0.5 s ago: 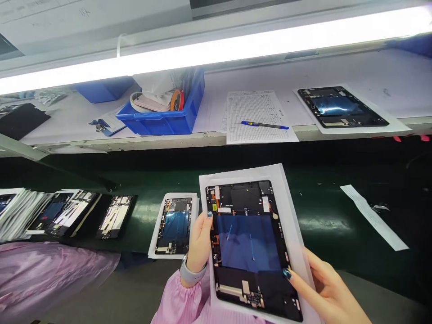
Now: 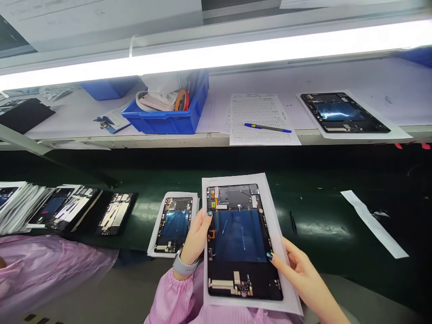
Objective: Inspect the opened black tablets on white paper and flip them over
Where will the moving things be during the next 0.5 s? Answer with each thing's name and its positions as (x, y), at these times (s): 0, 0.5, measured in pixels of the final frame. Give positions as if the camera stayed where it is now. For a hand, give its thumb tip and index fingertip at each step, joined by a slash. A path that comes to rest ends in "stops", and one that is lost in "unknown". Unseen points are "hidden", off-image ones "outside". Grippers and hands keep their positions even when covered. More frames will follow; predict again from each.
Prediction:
right hand: (269, 251)/(259, 237) (274, 236)/(266, 233)

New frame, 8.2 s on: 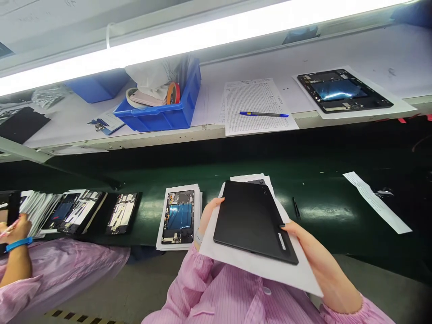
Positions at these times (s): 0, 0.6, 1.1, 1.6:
black tablet with white paper sheet: (253, 221) (264, 242) (269, 240) (260, 224)
left hand: (226, 199)/(235, 203) (265, 240)/(281, 230) unknown
right hand: (277, 226)/(273, 223) (258, 236)/(257, 234) (285, 241)/(293, 236) (284, 240)/(286, 234)

